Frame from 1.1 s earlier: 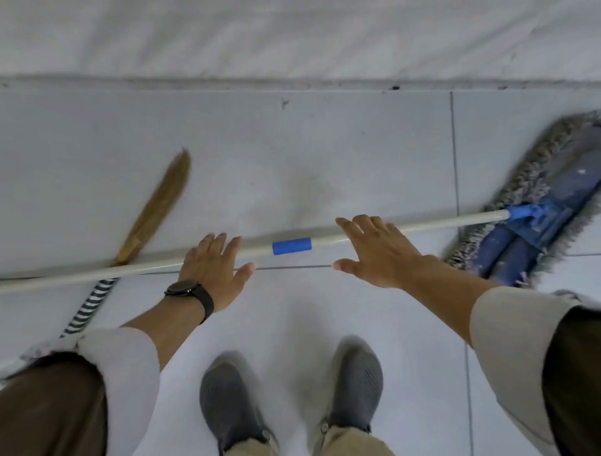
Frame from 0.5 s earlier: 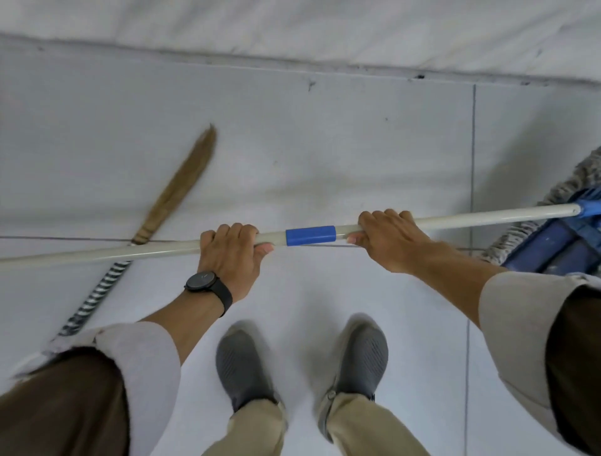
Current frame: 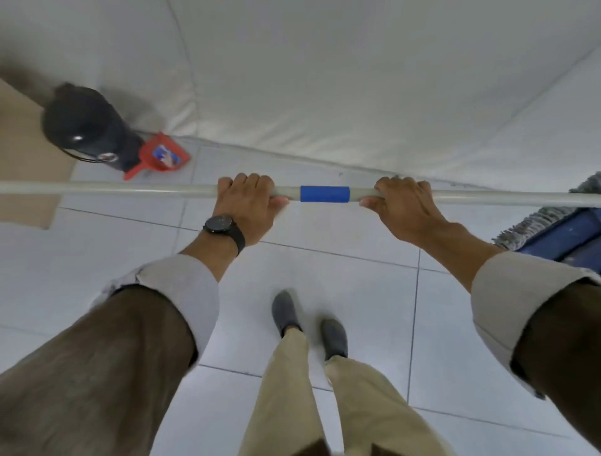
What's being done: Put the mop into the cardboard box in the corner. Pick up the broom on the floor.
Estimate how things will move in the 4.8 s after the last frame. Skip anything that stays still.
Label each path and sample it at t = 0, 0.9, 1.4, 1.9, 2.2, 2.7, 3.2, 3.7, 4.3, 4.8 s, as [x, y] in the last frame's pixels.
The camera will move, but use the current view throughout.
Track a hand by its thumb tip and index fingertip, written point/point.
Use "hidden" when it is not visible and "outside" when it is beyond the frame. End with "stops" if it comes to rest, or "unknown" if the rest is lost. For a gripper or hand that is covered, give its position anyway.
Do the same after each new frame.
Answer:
blue flat mop with white handle: [325, 194] outside outside outside outside outside outside outside stops
left hand: [277, 194]/[258, 195] outside unknown
right hand: [363, 195]/[385, 203] outside outside outside outside outside outside outside outside outside

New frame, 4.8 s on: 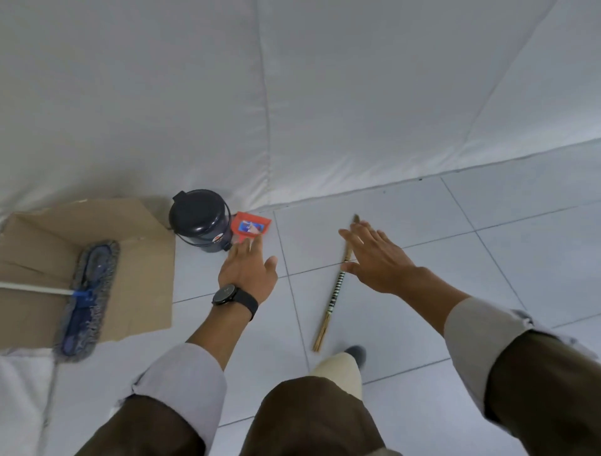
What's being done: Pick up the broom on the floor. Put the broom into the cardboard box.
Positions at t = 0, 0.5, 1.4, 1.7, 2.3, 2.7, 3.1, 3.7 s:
straw broom with striped handle: [337, 287] [337, 287] [340, 280] [332, 275] [170, 235] [37, 275] [26, 319] [123, 326]
left hand: [275, 253]/[259, 231] [347, 224]/[327, 215] [340, 297]/[332, 292] [331, 296]/[326, 289] [161, 282]/[149, 265] [26, 320]/[16, 307] [16, 349]/[10, 341] [125, 346]/[120, 340]
right hand: [344, 258]/[346, 222] [385, 202]/[371, 183] [349, 273]/[340, 268] [340, 263]/[335, 261] [188, 213]/[177, 207] [58, 246]/[45, 244] [50, 287]/[32, 295] [129, 306]/[127, 311]

